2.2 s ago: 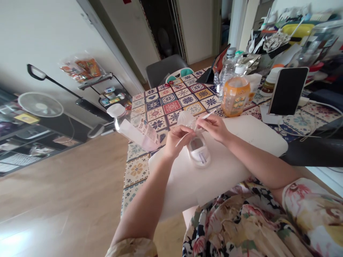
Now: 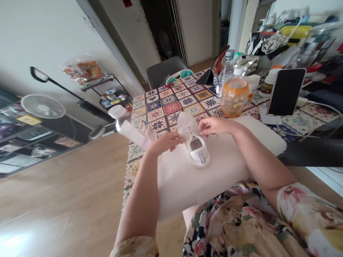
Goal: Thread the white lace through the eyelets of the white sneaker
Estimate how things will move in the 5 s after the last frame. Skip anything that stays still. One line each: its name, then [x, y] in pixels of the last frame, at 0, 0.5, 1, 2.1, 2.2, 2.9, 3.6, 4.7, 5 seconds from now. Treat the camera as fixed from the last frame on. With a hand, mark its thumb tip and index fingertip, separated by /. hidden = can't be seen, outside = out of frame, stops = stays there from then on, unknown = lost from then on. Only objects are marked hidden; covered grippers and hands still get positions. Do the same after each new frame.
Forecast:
left hand: [184, 142]/[183, 145] [182, 134]/[183, 135] [192, 134]/[189, 130] [193, 133]/[189, 129] [192, 132]/[189, 128] [189, 131]/[188, 135] [187, 131]/[184, 131] [194, 141]/[188, 143] [181, 132]/[178, 138]
right hand: [199, 136]/[201, 135] [199, 125]/[199, 129] [190, 131]/[191, 129] [192, 133]/[190, 133] [191, 132]/[193, 134] [191, 138]/[195, 138] [192, 140]/[192, 136] [196, 138]/[198, 137] [193, 132]/[197, 135]

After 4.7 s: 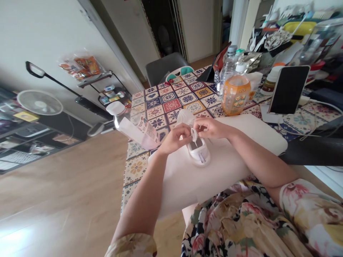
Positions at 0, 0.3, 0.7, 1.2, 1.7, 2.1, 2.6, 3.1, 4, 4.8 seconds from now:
white shoelace: [193, 134] [192, 131] [191, 132] [191, 132] [191, 132] [192, 132] [192, 131] [194, 127] [194, 127] [191, 123]
left hand: [194, 140]/[188, 141] [181, 130]/[178, 136] [153, 124]/[163, 126] [176, 139]/[174, 141] [172, 139]/[171, 140] [172, 138]/[171, 139] [185, 137]/[182, 139] [193, 129]/[190, 128] [196, 132]/[197, 129] [177, 119]/[175, 125]
right hand: [196, 136]/[198, 135] [193, 130]/[197, 133] [216, 94]/[208, 107] [236, 90]/[223, 108] [228, 91]/[225, 106] [234, 88]/[222, 106] [200, 117]/[199, 119] [194, 128]/[192, 134] [194, 120]/[199, 112] [204, 115]/[205, 122]

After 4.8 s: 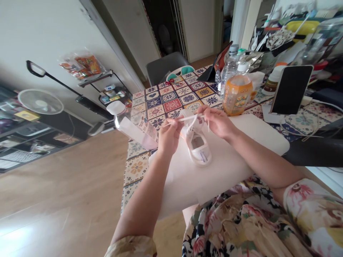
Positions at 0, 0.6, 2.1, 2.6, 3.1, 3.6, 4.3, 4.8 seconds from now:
white shoelace: [192, 123] [192, 131] [190, 130] [190, 127] [192, 128] [193, 130] [192, 132] [193, 133]
left hand: [177, 119]/[175, 125] [178, 129]/[178, 127] [189, 131]/[189, 131] [194, 131]/[191, 121] [194, 130]/[190, 129] [193, 128]/[191, 128] [187, 127]/[185, 130] [186, 125]/[184, 127]
right hand: [204, 115]/[205, 122] [214, 101]/[220, 108] [195, 125]/[193, 125] [191, 131]/[193, 128] [193, 125]/[195, 123] [193, 132]/[192, 134] [198, 141]/[201, 140] [197, 139]/[198, 135]

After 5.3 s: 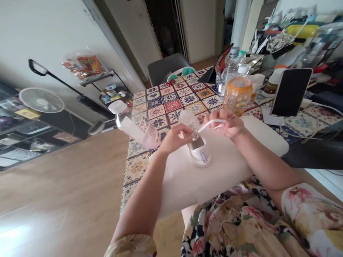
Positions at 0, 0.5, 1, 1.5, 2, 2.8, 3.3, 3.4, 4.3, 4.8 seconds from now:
white shoelace: [198, 131] [195, 134] [196, 130] [190, 128] [192, 132] stops
left hand: [195, 138]/[191, 135] [195, 137]/[191, 136] [195, 134]/[192, 138] [168, 126]/[177, 133] [142, 127]/[165, 125] [195, 130]/[192, 127] [197, 131]/[192, 131] [196, 130]/[191, 130] [192, 126]/[187, 128] [169, 117]/[164, 125]
right hand: [221, 127]/[220, 128] [201, 134]/[195, 132] [196, 135]/[195, 125] [195, 131]/[196, 123] [212, 103]/[216, 102] [193, 133]/[191, 133] [195, 123]/[198, 122] [194, 126]/[194, 125] [195, 128]/[194, 129] [212, 103]/[217, 110]

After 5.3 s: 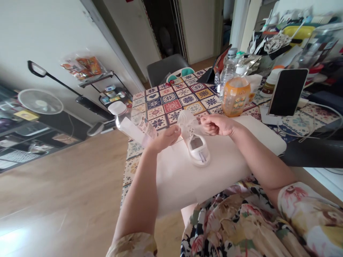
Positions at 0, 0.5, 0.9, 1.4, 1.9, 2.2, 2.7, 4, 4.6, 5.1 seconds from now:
white shoelace: [191, 131] [192, 133] [192, 133] [191, 129] [191, 128] [192, 129] [192, 129] [190, 132] [193, 136] [195, 138]
left hand: [183, 133]/[180, 135] [187, 142]/[184, 144] [182, 138]/[181, 141] [188, 129]/[186, 130] [194, 130]/[190, 125] [195, 131]/[190, 130] [193, 130]/[190, 128] [189, 127]/[180, 124] [192, 139]/[188, 137] [193, 138]/[192, 137]
right hand: [202, 124]/[210, 125] [200, 138]/[203, 134] [203, 132]/[205, 133] [195, 125]/[194, 125] [191, 132]/[194, 128] [192, 125]/[195, 125] [192, 130]/[192, 131] [197, 144]/[200, 143] [199, 138]/[203, 138] [198, 135]/[197, 134]

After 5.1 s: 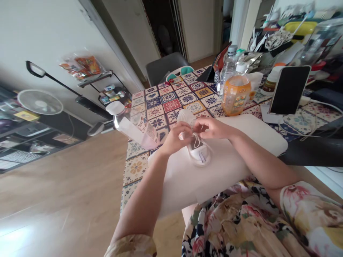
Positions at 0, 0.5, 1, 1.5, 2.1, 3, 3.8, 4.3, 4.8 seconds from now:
white shoelace: [195, 138] [189, 128] [191, 132] [189, 132] [190, 129] [190, 130] [191, 133] [191, 133] [189, 130]
left hand: [193, 138]/[191, 137] [184, 132]/[184, 136] [139, 119]/[151, 124] [193, 132]/[191, 129] [194, 131]/[192, 128] [162, 114]/[163, 122] [184, 134]/[181, 137] [181, 137]/[179, 141] [187, 132]/[186, 131]
right hand: [198, 135]/[196, 133] [192, 133]/[196, 134] [227, 90]/[224, 99] [192, 132]/[193, 133] [194, 130]/[193, 130] [217, 99]/[215, 109] [206, 128]/[211, 131] [204, 136]/[206, 138] [196, 128]/[193, 128]

